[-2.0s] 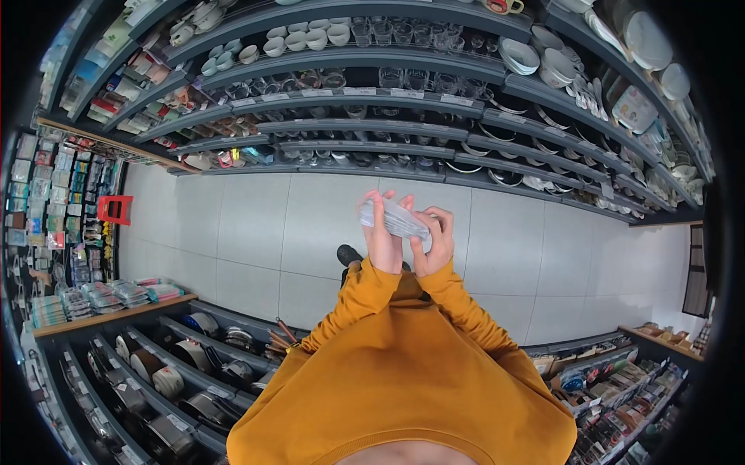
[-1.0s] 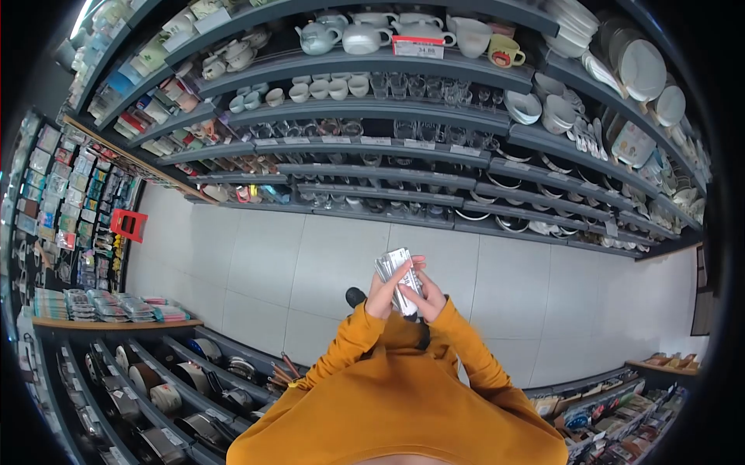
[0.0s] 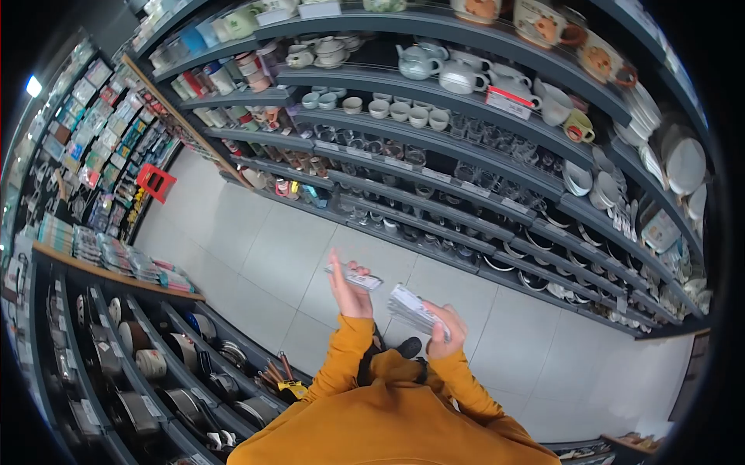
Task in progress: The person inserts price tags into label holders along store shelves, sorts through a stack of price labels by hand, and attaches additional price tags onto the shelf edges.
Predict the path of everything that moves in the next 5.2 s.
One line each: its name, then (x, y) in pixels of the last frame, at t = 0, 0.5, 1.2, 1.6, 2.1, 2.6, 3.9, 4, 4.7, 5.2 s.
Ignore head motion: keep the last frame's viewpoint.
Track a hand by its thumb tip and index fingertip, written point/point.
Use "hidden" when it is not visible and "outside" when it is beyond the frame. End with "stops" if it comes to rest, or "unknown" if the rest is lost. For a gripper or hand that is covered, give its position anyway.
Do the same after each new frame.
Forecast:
stack of price tags: (407, 305) (278, 263) (189, 209) (160, 163) (162, 139) (169, 150) (361, 303) (395, 308) (565, 386) (621, 393)
white 4.50 price tag: hidden hidden hidden hidden hidden hidden (369, 311) (403, 316) (567, 397) (622, 401)
left hand: (332, 263)/(335, 249) (252, 247)/(256, 240) (179, 196)/(186, 194) (145, 165)/(153, 157) (153, 137)/(158, 131) (169, 148)/(183, 146) (365, 306)/(372, 318) (398, 311)/(404, 323) (565, 399)/(561, 402) (624, 400)/(619, 402)
right hand: (433, 321)/(429, 303) (301, 278)/(300, 260) (180, 224)/(180, 200) (168, 157)/(171, 150) (167, 137)/(170, 131) (165, 147)/(170, 142) (375, 334)/(379, 337) (407, 341)/(412, 342) (563, 417)/(563, 416) (619, 412)/(620, 410)

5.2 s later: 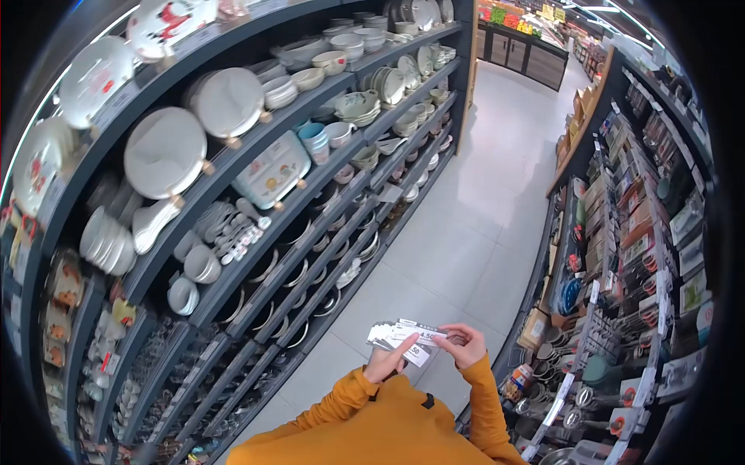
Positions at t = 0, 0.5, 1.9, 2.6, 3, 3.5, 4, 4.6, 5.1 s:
stack of price tags: (399, 342) (466, 190) (442, 89) (442, 79) (446, 84) stops
white 4.50 price tag: (420, 334) (482, 189) (437, 65) (397, 33) (393, 37) (394, 38) stops
left hand: (415, 337)/(418, 340) (480, 186)/(481, 190) (444, 86)/(439, 86) (443, 76)/(436, 77) (449, 80)/(440, 82) stops
right hand: (437, 340)/(440, 330) (497, 191)/(498, 183) (449, 60)/(443, 57) (408, 28)/(404, 26) (403, 30)/(399, 29) (404, 31)/(399, 31) stops

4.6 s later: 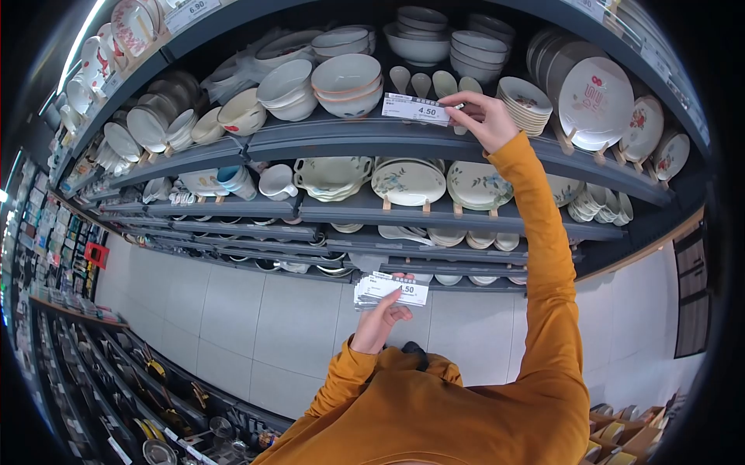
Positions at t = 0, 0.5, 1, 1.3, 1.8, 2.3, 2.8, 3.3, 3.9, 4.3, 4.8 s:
stack of price tags: (390, 292) (393, 291) (387, 281) (386, 283) (404, 295) (404, 312) (419, 319) (423, 325) (410, 318) (411, 314) (414, 312)
white 4.50 price tag: (416, 109) (420, 123) stops
white 4.50 price tag: hidden hidden hidden (398, 273) (418, 287) (417, 302) (447, 296) (507, 118) (482, 121) (485, 130) (481, 136)
left hand: (395, 294)/(401, 277) (399, 294)/(404, 277) (395, 282)/(397, 266) (398, 282)/(400, 265) (418, 296)/(419, 276) (419, 312)/(424, 298) (432, 321)/(437, 310) (436, 327)/(438, 310) (423, 320)/(426, 304) (424, 314)/(426, 298) (425, 311)/(427, 299)
right hand: (451, 111)/(443, 102) (455, 121)/(443, 111) (452, 163)/(447, 138) (440, 268)/(436, 250) (443, 290)/(448, 277) (448, 304)/(448, 300) (475, 300)/(474, 289) (540, 138)/(536, 127) (514, 122)/(506, 116) (514, 128)/(506, 122) (498, 195)/(491, 189)

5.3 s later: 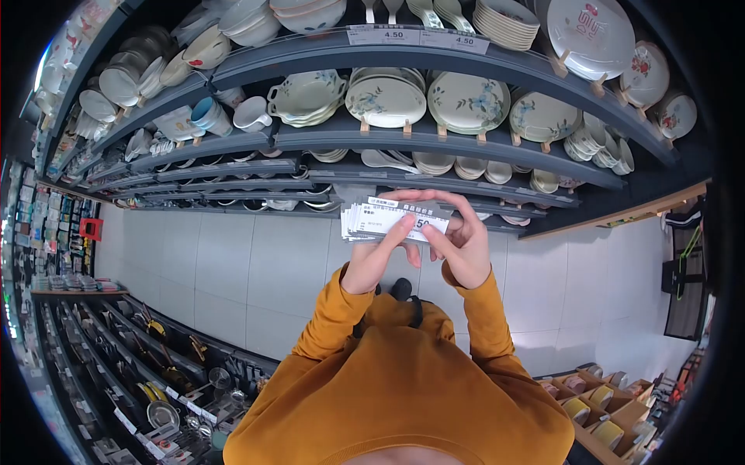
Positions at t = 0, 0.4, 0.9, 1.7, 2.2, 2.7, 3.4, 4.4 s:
stack of price tags: (393, 222) (403, 232) (405, 239) (404, 244) (393, 245) (384, 239) (375, 228) (374, 220)
white 26.50 price tag: (405, 219) (412, 229) (416, 232) (419, 230) (415, 229) (419, 224) (453, 142) (461, 133)
left hand: (408, 219)/(415, 195) (418, 228)/(428, 203) (422, 240)/(429, 211) (422, 242)/(431, 233) (414, 241)/(417, 225) (405, 237)/(403, 225) (389, 226)/(395, 214) (387, 209)/(390, 213)
right hand: (426, 232)/(431, 199) (434, 237)/(437, 215) (440, 239)/(441, 216) (454, 234)/(465, 239) (451, 231)/(453, 247) (446, 232)/(451, 212) (474, 155)/(476, 140) (479, 137)/(480, 134)

